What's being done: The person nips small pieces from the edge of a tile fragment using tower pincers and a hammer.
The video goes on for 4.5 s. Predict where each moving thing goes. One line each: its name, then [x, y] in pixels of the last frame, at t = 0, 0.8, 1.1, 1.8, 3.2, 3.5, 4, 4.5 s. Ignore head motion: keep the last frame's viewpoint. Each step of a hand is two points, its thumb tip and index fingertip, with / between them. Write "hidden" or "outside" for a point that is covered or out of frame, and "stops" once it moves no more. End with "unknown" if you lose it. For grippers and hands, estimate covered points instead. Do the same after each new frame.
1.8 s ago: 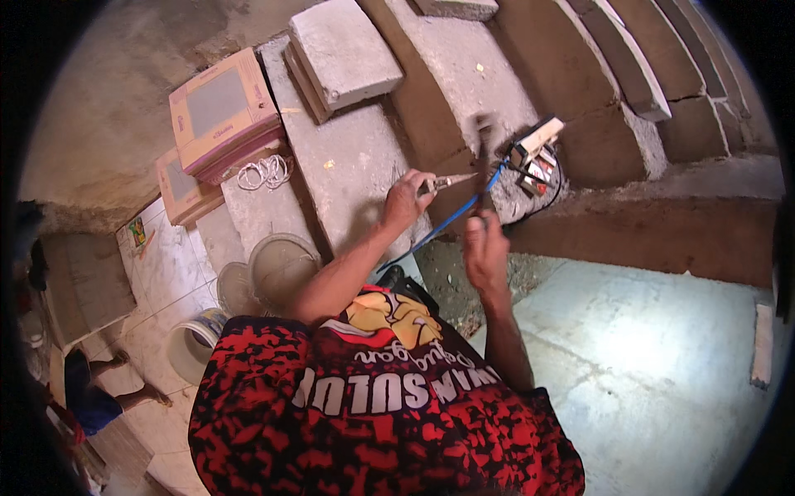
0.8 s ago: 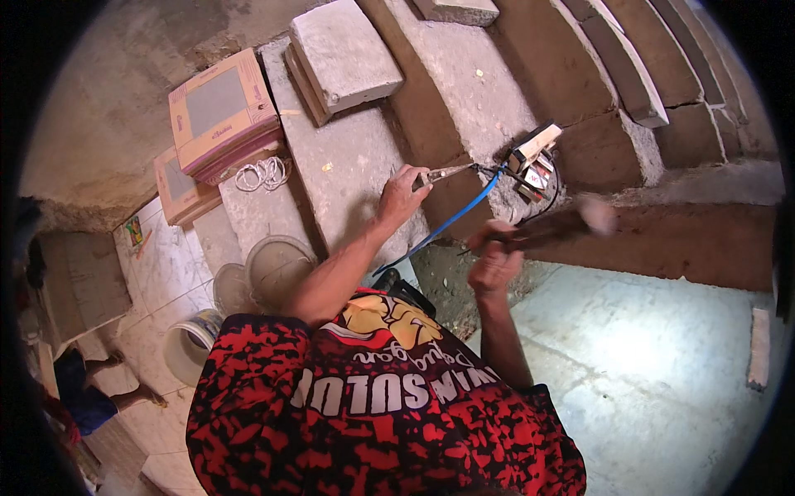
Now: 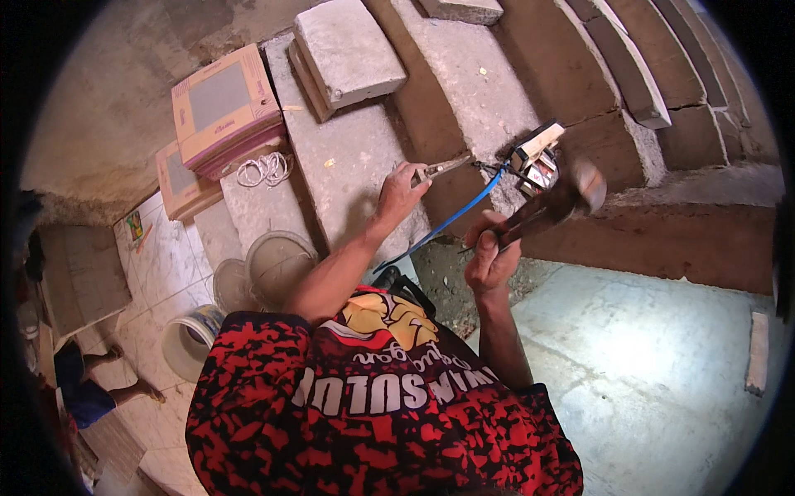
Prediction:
tower pincers with black and red grips: [542, 211] [522, 159] [449, 197] [460, 211] [471, 211] [467, 216] [464, 207] [462, 205]
wooden-handled hatchet hammer: [439, 169] [437, 178] [440, 188] [396, 232] [434, 212] stops
small metal nail: hidden hidden hidden hidden hidden [393, 156] [424, 174] [433, 190]
left hand: [428, 183]/[424, 169] [426, 190]/[423, 174] [429, 193]/[429, 177] [388, 237]/[398, 221] [388, 176]/[387, 175] [398, 165]/[396, 159] [426, 182]/[424, 180] [438, 195]/[435, 192]
right hand: [479, 228]/[481, 214] [497, 208]/[491, 199] [450, 228]/[456, 221] [427, 240]/[435, 234] [443, 232]/[450, 235] [439, 238]/[449, 238] stops

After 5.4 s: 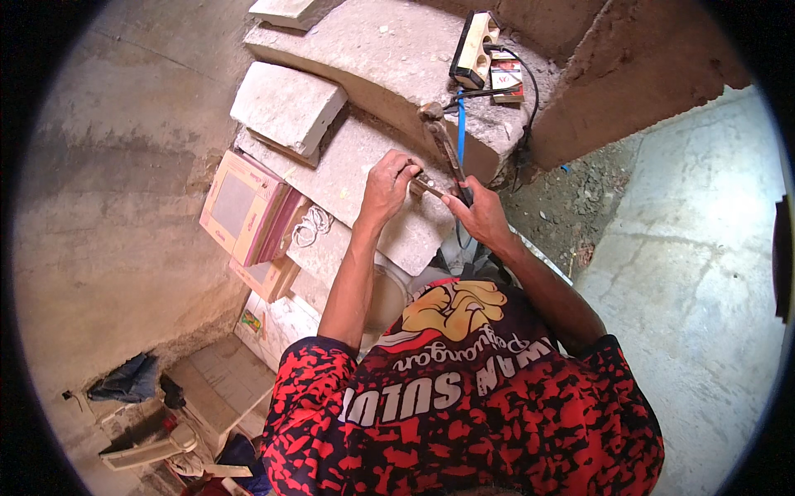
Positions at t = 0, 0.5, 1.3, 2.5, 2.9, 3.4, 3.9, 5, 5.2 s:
tower pincers with black and red grips: [450, 155] [447, 154] [429, 149] [470, 117] [438, 136] [547, 90] [633, 165] [422, 183] [614, 87]
wooden-handled hatchet hammer: [429, 187] [430, 184] [427, 177] [421, 167] [425, 167] [428, 168] [429, 173] [421, 166] [410, 170]
left hand: [415, 167]/[415, 166] [420, 166]/[421, 163] [417, 169]/[413, 159] [423, 177]/[407, 166] [426, 179]/[409, 167] [433, 177]/[418, 167] [434, 183]/[418, 173] [421, 178]/[406, 173] [415, 179]/[400, 175]
right hand: [446, 197]/[459, 189] [446, 196]/[458, 185] [464, 194]/[461, 156] [477, 199]/[479, 151] [466, 196]/[457, 157] [487, 190]/[499, 140] [518, 184]/[543, 149] [471, 214]/[473, 193] [476, 172]/[499, 138]

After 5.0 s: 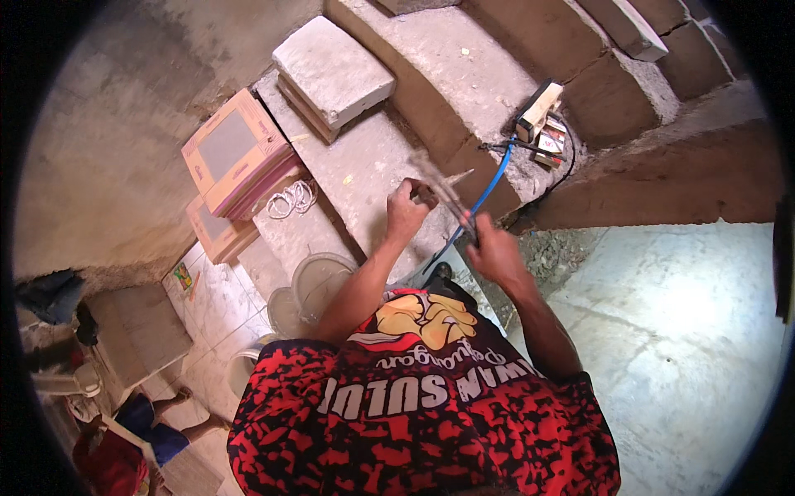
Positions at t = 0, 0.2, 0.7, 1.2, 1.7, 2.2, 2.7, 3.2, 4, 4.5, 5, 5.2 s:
tower pincers with black and red grips: [448, 201] [658, 197] [673, 245] [472, 176] [667, 262] [654, 270] [644, 263] [506, 193] [482, 171] [584, 178] [625, 221] [416, 206]
wooden-handled hatchet hammer: [441, 185] [430, 185] [438, 182] [431, 181] [437, 183] [429, 180] [439, 180] [393, 171] [372, 199] [372, 198] [396, 199] [390, 196]
left hand: [437, 196]/[424, 186] [432, 195]/[419, 186] [440, 196]/[426, 186] [434, 191]/[419, 180] [439, 195]/[430, 177] [428, 192]/[418, 179] [440, 193]/[429, 177] [392, 186]/[380, 174] [375, 211]/[363, 202] [374, 210]/[364, 200] [396, 214]/[386, 198] [395, 212]/[383, 198]
right hand: [482, 243]/[492, 226] [539, 212]/[568, 195] [562, 213]/[588, 207] [477, 233]/[486, 214] [557, 213]/[580, 203] [560, 222]/[577, 216] [555, 222]/[575, 211] [484, 249]/[486, 229] [457, 253]/[454, 229] [456, 235]/[457, 202] [494, 243]/[488, 215] [439, 245]/[444, 230]

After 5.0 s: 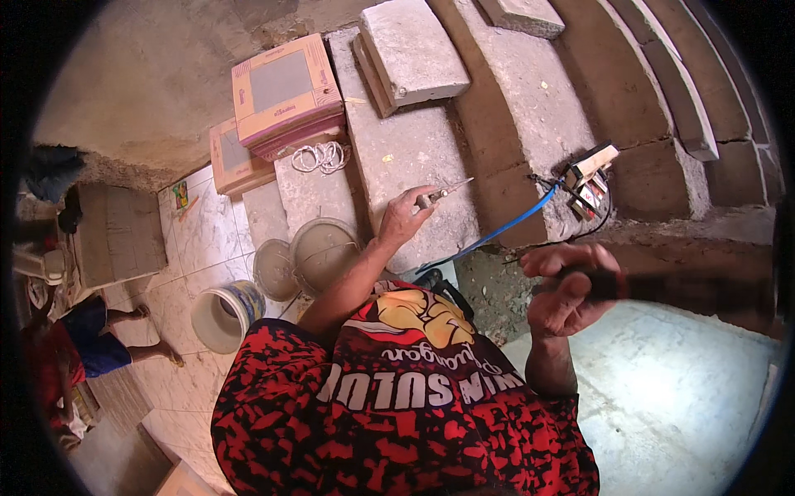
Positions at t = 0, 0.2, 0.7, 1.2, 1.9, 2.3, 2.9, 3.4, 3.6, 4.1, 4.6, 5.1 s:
tower pincers with black and red grips: [658, 289] [464, 207] [445, 211] [458, 199] [642, 336] [660, 318] [490, 197] [471, 212] [644, 241] [658, 307] [645, 353] [615, 346]
wooden-handled hatchet hammer: [440, 193] [435, 188] [422, 193] [450, 184] [451, 182] [454, 184] [466, 187] [465, 186] [455, 182] [459, 179] [469, 186] [473, 186]
left hand: [434, 207]/[431, 188] [434, 204]/[428, 187] [432, 201]/[427, 183] [443, 198]/[440, 182] [444, 196]/[442, 178] [447, 199]/[446, 182] [455, 204]/[457, 186] [456, 199]/[456, 182] [449, 197]/[447, 178] [453, 195]/[452, 178] [459, 200]/[460, 179] [464, 196]/[464, 177]
right hand: [546, 267]/[548, 240] [472, 251]/[479, 239] [459, 256]/[468, 252] [463, 258]/[470, 245] [535, 268]/[535, 240] [568, 287]/[564, 252] [482, 247]/[492, 231] [471, 258]/[478, 247] [550, 268]/[548, 248] [567, 283]/[552, 263] [577, 325]/[563, 272] [547, 294]/[553, 263]

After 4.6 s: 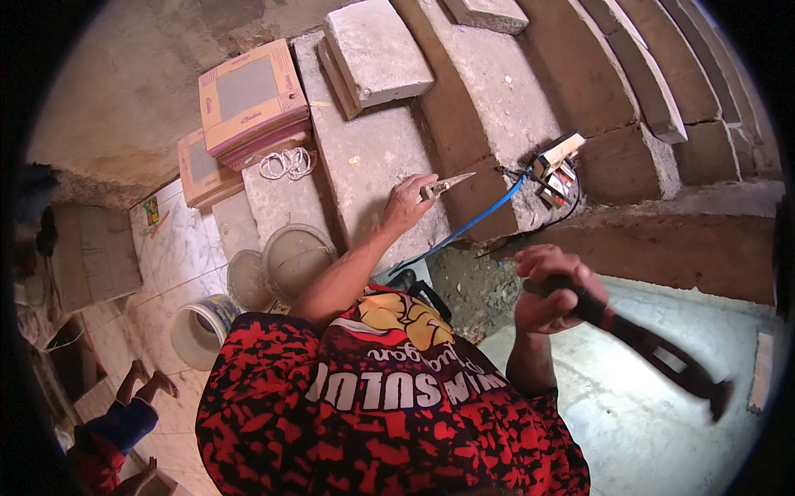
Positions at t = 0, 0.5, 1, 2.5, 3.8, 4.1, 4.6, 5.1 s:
tower pincers with black and red grips: [634, 335] [601, 332] [528, 214] [448, 206] [518, 250] [516, 252] [501, 233] [506, 238]
wooden-handled hatchet hammer: [442, 185] [447, 184] [451, 178] [450, 181] [449, 220] [450, 224] [466, 221] [460, 263]
left hand: [433, 199]/[433, 178] [438, 195]/[438, 176] [445, 190]/[443, 171] [443, 194]/[444, 177] [424, 167]/[467, 182] [452, 200]/[454, 175] [483, 234]/[455, 158] [485, 218]/[501, 208]
right hand: [563, 312]/[545, 261] [529, 285]/[533, 254] [482, 252]/[484, 238] [450, 249]/[457, 245] [450, 291]/[457, 269] [454, 292]/[458, 265] [441, 290]/[451, 254] [447, 282]/[460, 255]

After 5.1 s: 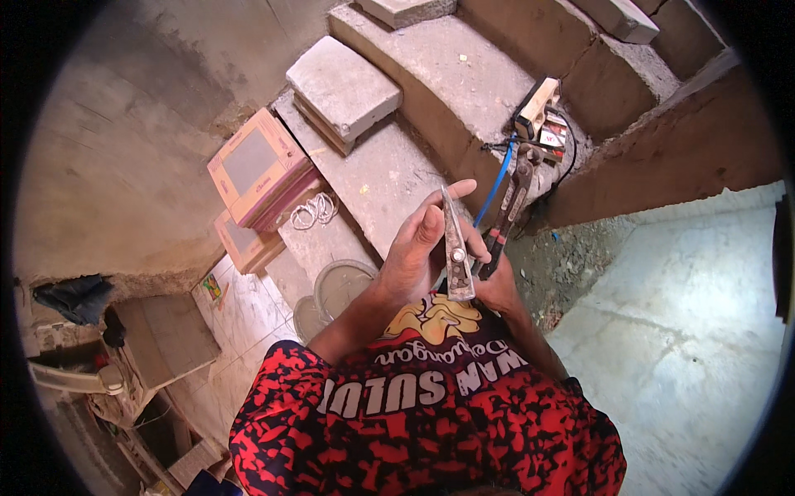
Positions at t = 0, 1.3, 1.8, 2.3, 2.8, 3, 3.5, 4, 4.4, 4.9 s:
tower pincers with black and red grips: [508, 211] [518, 210] [470, 194] [471, 204] [465, 207] [470, 201] [457, 181] [435, 185] stops
wooden-handled hatchet hammer: [457, 254] [454, 250] [428, 229] [423, 237] [418, 240] [421, 236] [412, 217] [406, 226] stops
small metal nail: hidden hidden hidden hidden hidden hidden [352, 186] [398, 216] [406, 218] [409, 222]
left hand: [428, 208]/[467, 188] [444, 223]/[451, 195] [407, 215]/[407, 204] [375, 218]/[378, 210] [418, 178]/[422, 176] [418, 178]/[422, 176] [352, 184]/[359, 182] [396, 216]/[396, 210] [403, 219]/[403, 211] [406, 226]/[409, 219]
right hand: [465, 275]/[470, 245] [472, 256]/[478, 235] [439, 237]/[448, 224] [444, 248]/[452, 229] [439, 254]/[451, 231] [440, 248]/[450, 230] [430, 222]/[436, 210] [413, 232]/[425, 209] stops

